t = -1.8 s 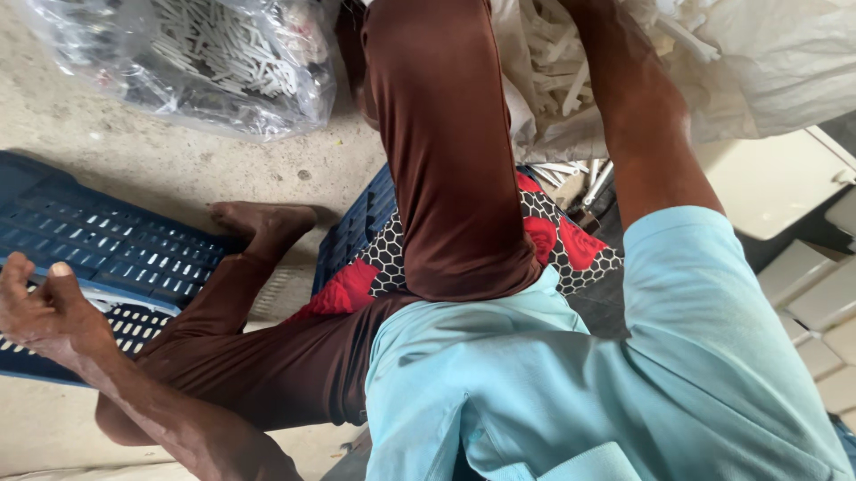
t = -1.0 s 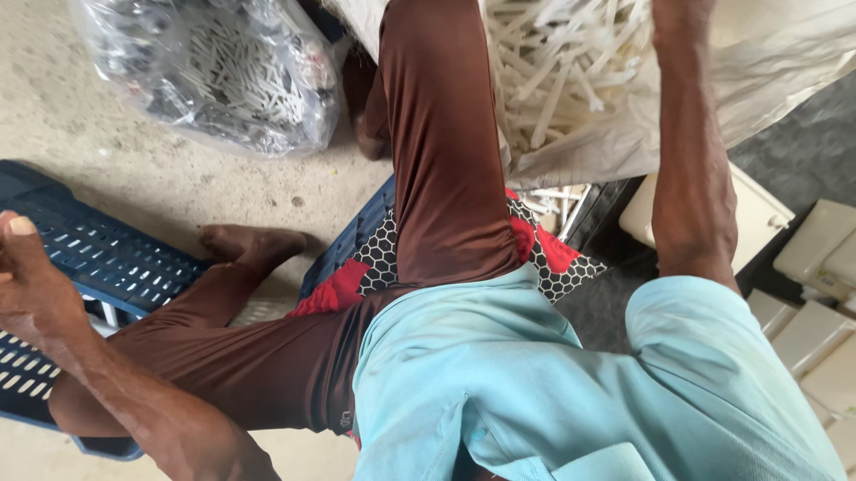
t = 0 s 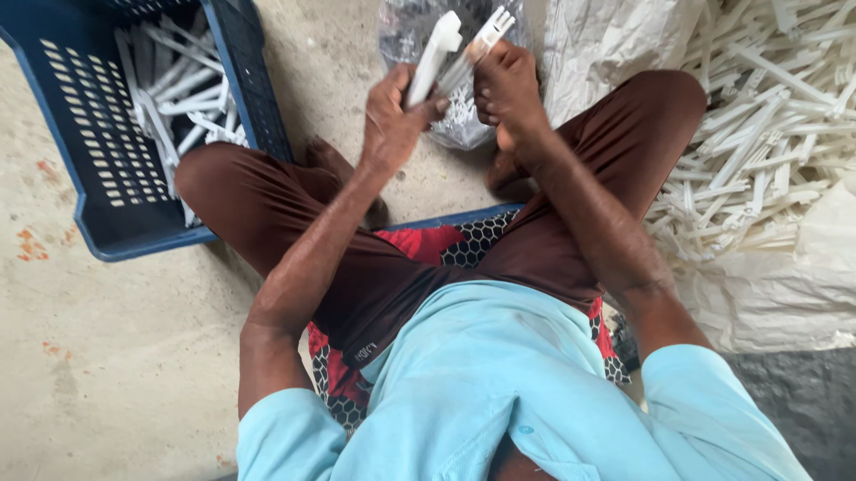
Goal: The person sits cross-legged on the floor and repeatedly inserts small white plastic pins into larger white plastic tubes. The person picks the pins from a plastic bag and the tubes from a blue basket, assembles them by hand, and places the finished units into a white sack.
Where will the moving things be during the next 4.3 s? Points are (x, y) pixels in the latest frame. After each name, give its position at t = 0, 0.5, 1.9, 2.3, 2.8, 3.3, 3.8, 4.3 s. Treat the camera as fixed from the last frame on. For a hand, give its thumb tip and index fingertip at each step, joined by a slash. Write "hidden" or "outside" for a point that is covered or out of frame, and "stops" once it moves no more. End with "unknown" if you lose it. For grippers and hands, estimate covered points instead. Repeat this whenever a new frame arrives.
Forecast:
white plastic tube: (475, 51) (451, 83) (418, 84) (426, 80) (442, 38) (407, 75) (413, 92) (412, 99)
white plastic tube: (429, 67) (394, 122) (374, 137) (377, 114) (396, 83) (369, 112) (369, 113) (372, 119)
small white plastic pins: hidden (505, 108) (484, 110) (493, 117) (548, 37) (533, 27) (498, 67) (497, 72)
left hand: (444, 101)/(431, 85) (427, 110)/(412, 102) (402, 95)/(400, 87) (418, 89)/(411, 67) (447, 25)/outside (424, 66)/(401, 54) (413, 95)/(405, 93) (418, 98)/(408, 96)
right hand: (475, 48)/(481, 69) (502, 93)/(498, 72) (478, 111)/(467, 89) (494, 86)/(480, 90) (569, 9)/(564, 13) (544, 35)/(553, 31) (495, 70)/(500, 64) (496, 74)/(499, 65)

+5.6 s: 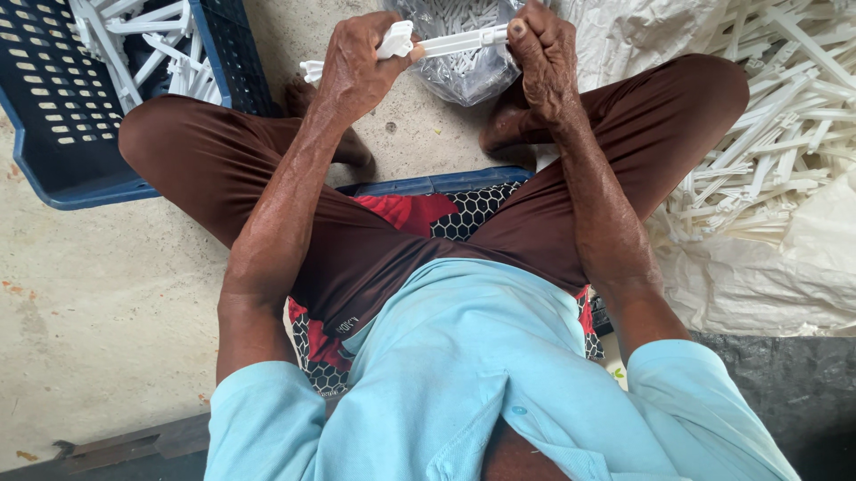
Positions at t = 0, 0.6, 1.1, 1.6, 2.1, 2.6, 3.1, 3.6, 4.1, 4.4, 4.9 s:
left hand: (422, 50)/(408, 46) (424, 53)/(408, 44) (421, 45)/(409, 37) (422, 50)/(407, 45) (427, 40)/(408, 33) (430, 42)/(415, 15) (428, 52)/(411, 33) (431, 47)/(414, 35) (436, 48)/(420, 33) (434, 42)/(415, 17) (433, 44)/(413, 17)
right hand: (516, 25)/(516, 48) (509, 30)/(514, 52) (514, 32)/(515, 30) (509, 39)/(520, 41) (521, 18)/(519, 31) (529, 13)/(525, 29) (523, 17)/(521, 54) (523, 15)/(522, 46) (517, 10)/(523, 34) stops

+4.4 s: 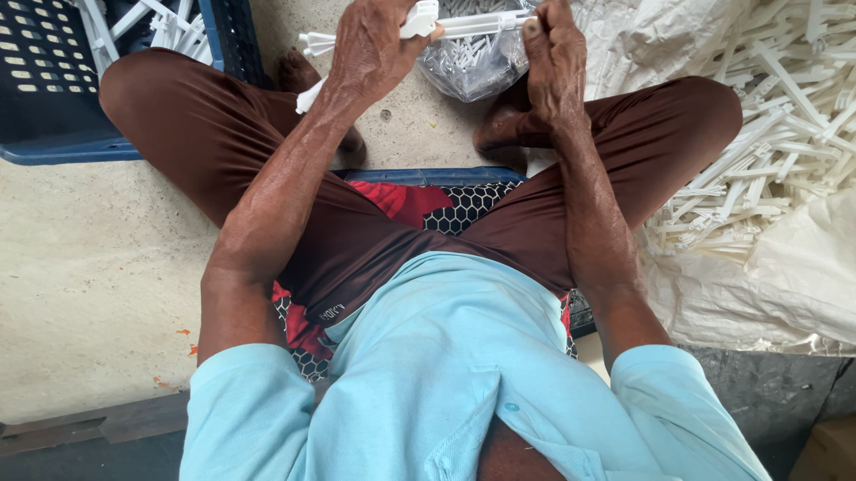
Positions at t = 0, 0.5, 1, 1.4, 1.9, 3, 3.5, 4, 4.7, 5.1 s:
white plastic tube: (366, 59) (366, 58) (368, 59) (366, 59) (369, 62) (360, 56) hidden hidden (398, 81) (395, 46)
small white plastic pins: hidden hidden hidden hidden hidden hidden (490, 62) (511, 37) (492, 56) (503, 39)
left hand: (445, 32)/(429, 4) (443, 34)/(426, 4) (445, 34)/(430, 2) (443, 31)/(432, 15) (442, 38)/(433, 7) (439, 29)/(437, 20) unknown
right hand: (533, 18)/(530, 32) (535, 17)/(529, 37) (531, 16)/(528, 35) (531, 5)/(524, 44) (533, 11)/(527, 42) (529, 11)/(518, 50) (493, 45)/(491, 37) (516, 33)/(516, 22) (464, 56)/(467, 50) (498, 30)/(485, 48)

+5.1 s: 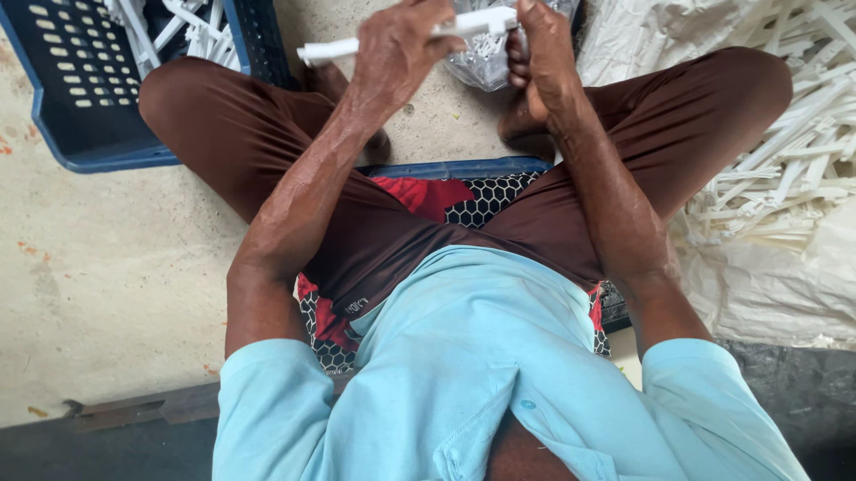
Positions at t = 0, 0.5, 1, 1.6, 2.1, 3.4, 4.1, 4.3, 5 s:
small white plastic pins: (523, 20) outside hidden hidden hidden hidden hidden hidden hidden
left hand: (466, 37)/(445, 25) (452, 22)/outside (458, 26)/(457, 19) (460, 33)/(460, 24) (464, 35)/(462, 25) (467, 39)/(465, 29) stops
right hand: (519, 11)/(506, 31) outside/(542, 4) (524, 15)/(529, 8) (521, 15)/(530, 17) (536, 10)/(534, 35) (532, 17)/(535, 43) (536, 15)/(535, 40) (538, 25)/(538, 40) (530, 12)/(536, 45)

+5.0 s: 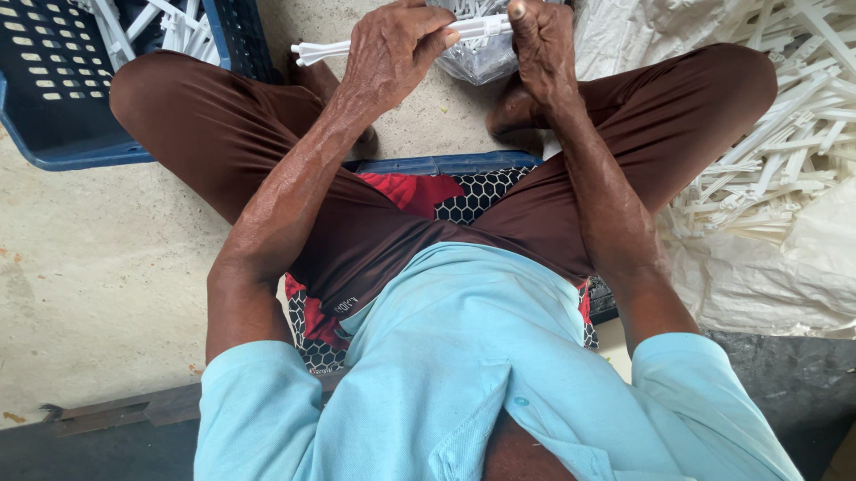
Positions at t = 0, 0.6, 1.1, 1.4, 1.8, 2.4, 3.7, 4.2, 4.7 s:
left hand: (456, 36)/(449, 23) (457, 34)/(447, 27) (459, 34)/(447, 23) (461, 33)/(448, 24) (458, 26)/(443, 14) (463, 28)/(449, 10) outside outside outside
right hand: (518, 5)/(523, 38) (518, 8)/(522, 38) (516, 4)/(522, 36) (516, 11)/(522, 34) (515, 13)/(517, 28) (520, 7)/(518, 27) (548, 30)/(547, 19) (719, 157)/(720, 161) (738, 122)/(735, 129)

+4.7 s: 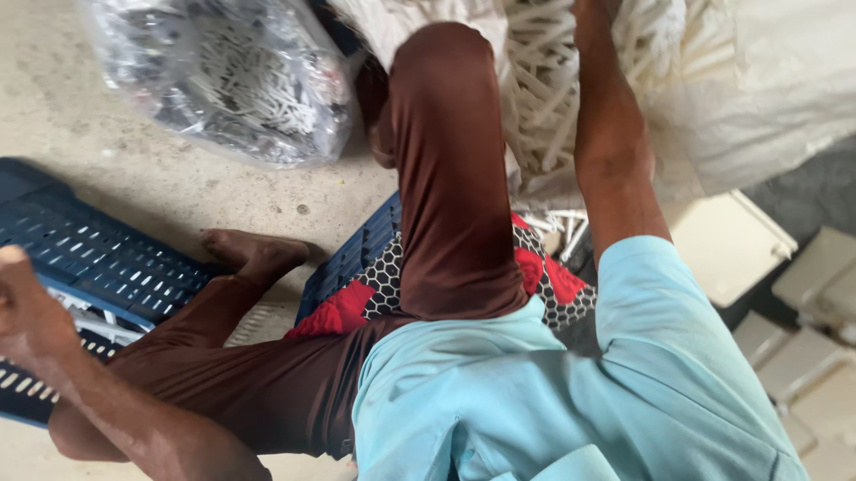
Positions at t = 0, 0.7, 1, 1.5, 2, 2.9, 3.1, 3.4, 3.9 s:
white plastic tube: hidden (672, 2) (264, 194) (184, 230) (177, 226) (196, 228) (209, 223) (200, 222) (205, 217)
small white plastic pins: hidden hidden hidden (262, 149) (236, 115) hidden hidden hidden hidden
left hand: (51, 259)/(22, 255) (40, 249)/outside (254, 221)/(178, 186) (189, 234)/(182, 226) (182, 217)/(186, 217) (205, 221)/(207, 218) (213, 220)/(217, 222) stops
right hand: outside (650, 47)/(658, 33) (315, 199)/(320, 164) (253, 140)/(233, 126) (238, 125)/(235, 114) (241, 155)/(253, 140) (244, 143)/(278, 132) (249, 139)/(285, 136) (254, 126)/(291, 127)

